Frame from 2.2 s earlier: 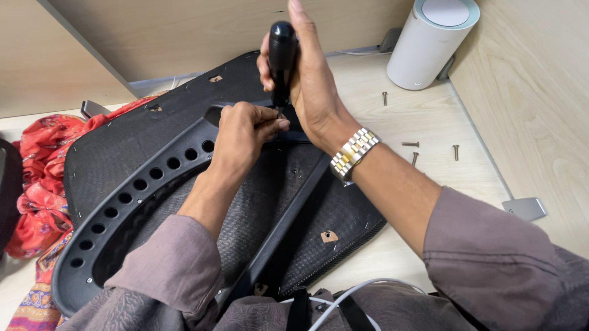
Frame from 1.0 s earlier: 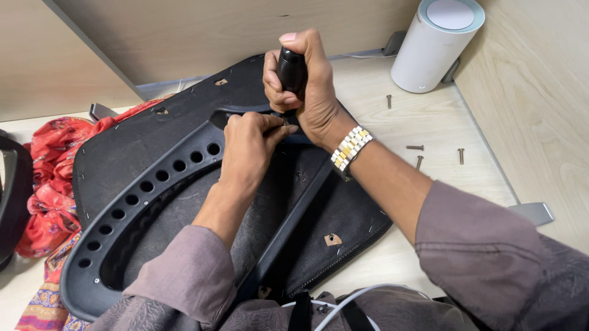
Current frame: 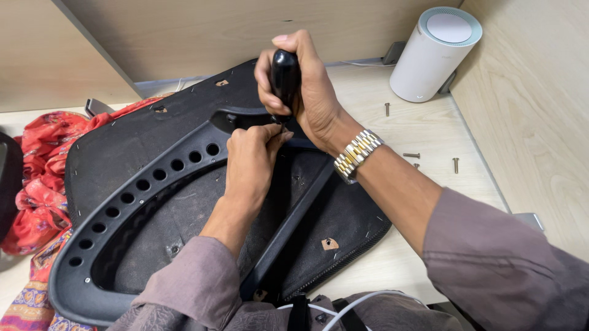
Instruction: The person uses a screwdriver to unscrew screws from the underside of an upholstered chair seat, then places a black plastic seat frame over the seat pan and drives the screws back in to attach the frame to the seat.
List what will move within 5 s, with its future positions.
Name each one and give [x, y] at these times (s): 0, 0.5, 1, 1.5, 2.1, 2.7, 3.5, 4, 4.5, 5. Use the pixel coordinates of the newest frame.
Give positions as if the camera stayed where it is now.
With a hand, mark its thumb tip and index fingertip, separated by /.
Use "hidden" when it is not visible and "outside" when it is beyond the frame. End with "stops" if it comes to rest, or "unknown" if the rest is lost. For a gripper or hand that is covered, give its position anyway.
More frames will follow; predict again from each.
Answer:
black-handled screwdriver: [283, 83] [286, 83] [290, 84] [281, 90] [284, 79] [288, 78] [279, 75] [278, 74] [279, 77] [275, 72]
right hand: [284, 35]/[272, 83] [283, 36]/[277, 83] [302, 42]/[280, 79] [279, 46]/[270, 91] [267, 100]/[279, 91] [265, 104]/[284, 93] [262, 110]/[273, 87] [268, 110]/[276, 89] [263, 108]/[276, 95] [273, 105]/[269, 89]

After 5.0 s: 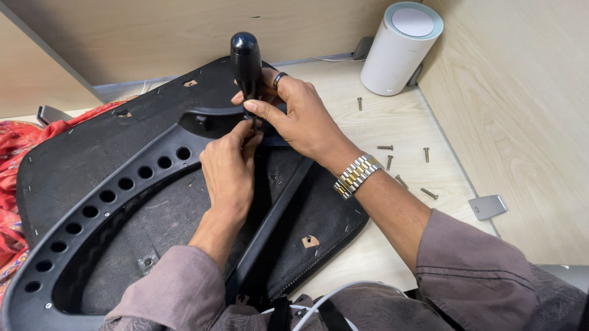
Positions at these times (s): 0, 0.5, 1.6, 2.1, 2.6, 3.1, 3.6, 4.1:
right hand: [246, 106]/[241, 89] [243, 103]/[252, 88] [240, 109]/[241, 85] [242, 109]/[246, 88] [240, 107]/[248, 98] [241, 105]/[252, 95] [238, 104]/[253, 92] [242, 107]/[246, 97]

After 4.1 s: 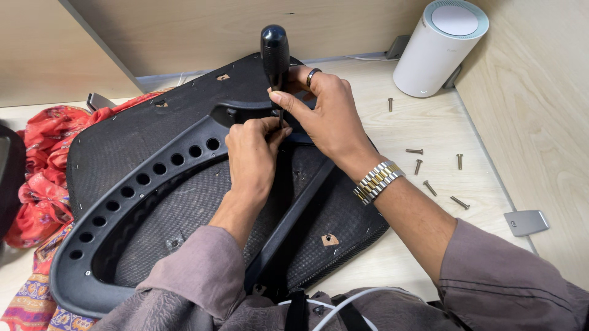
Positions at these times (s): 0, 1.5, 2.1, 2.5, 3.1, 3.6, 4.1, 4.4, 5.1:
left hand: [287, 128]/[283, 121] [288, 128]/[281, 120] [285, 116]/[286, 111] [290, 118]/[280, 112] [286, 121]/[284, 113] [291, 121]/[279, 120] [287, 120]/[286, 118] stops
right hand: [271, 95]/[275, 86] [265, 96]/[280, 87] [264, 99]/[261, 82] [260, 93]/[271, 80] [261, 91]/[266, 73] [271, 94]/[275, 77] stops

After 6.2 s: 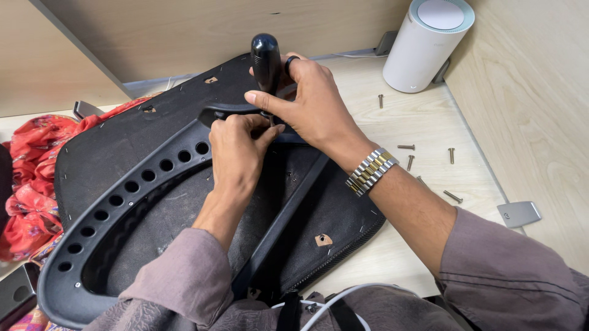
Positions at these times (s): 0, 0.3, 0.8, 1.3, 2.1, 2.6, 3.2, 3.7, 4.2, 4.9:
black-handled screwdriver: [266, 72] [262, 70] [260, 70] [258, 70] [261, 73] [261, 71] [258, 70] [259, 66] [247, 65] [249, 65]
right hand: [245, 95]/[262, 76] [254, 98]/[269, 90] [250, 96]/[258, 77] [247, 96]/[256, 80] [248, 102]/[260, 84] [251, 97]/[259, 87] [247, 99]/[255, 91] [247, 90]/[261, 81] [251, 95]/[252, 62] [246, 93]/[253, 69]

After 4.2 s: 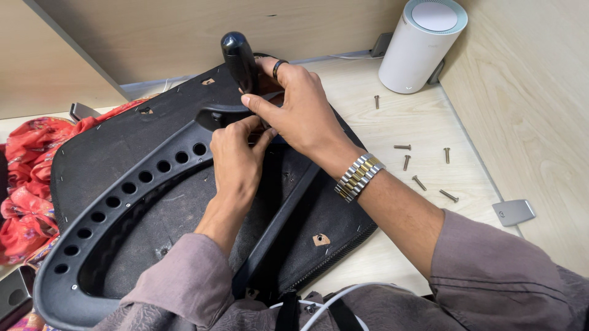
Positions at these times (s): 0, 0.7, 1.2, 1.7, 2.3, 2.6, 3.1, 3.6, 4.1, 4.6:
right hand: [247, 99]/[248, 66] [241, 97]/[249, 73] [235, 105]/[250, 88] [237, 101]/[251, 78] [247, 99]/[240, 73] [236, 102]/[247, 79] [239, 89]/[249, 65] [241, 97]/[254, 90] [243, 83]/[241, 68] [236, 96]/[237, 85]

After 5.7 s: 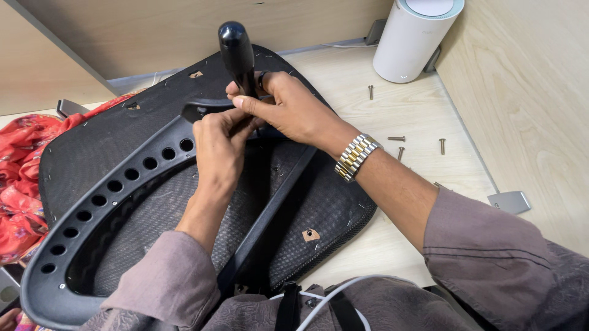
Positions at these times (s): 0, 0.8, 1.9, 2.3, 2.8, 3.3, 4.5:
black-handled screwdriver: [240, 63] [242, 65] [258, 73] [249, 67] [258, 67] [233, 66] [248, 77]
left hand: [258, 117]/[257, 106] [264, 118]/[254, 111] [268, 123]/[260, 115] [262, 120]/[251, 110] [263, 122]/[254, 115] [258, 119]/[246, 114] [259, 123]/[258, 120]
right hand: [235, 102]/[233, 92] [225, 82]/[220, 63] [254, 16]/[245, 77] [263, 16]/[239, 66] outside/[249, 77] [236, 17]/[219, 61] [247, 17]/[239, 86]

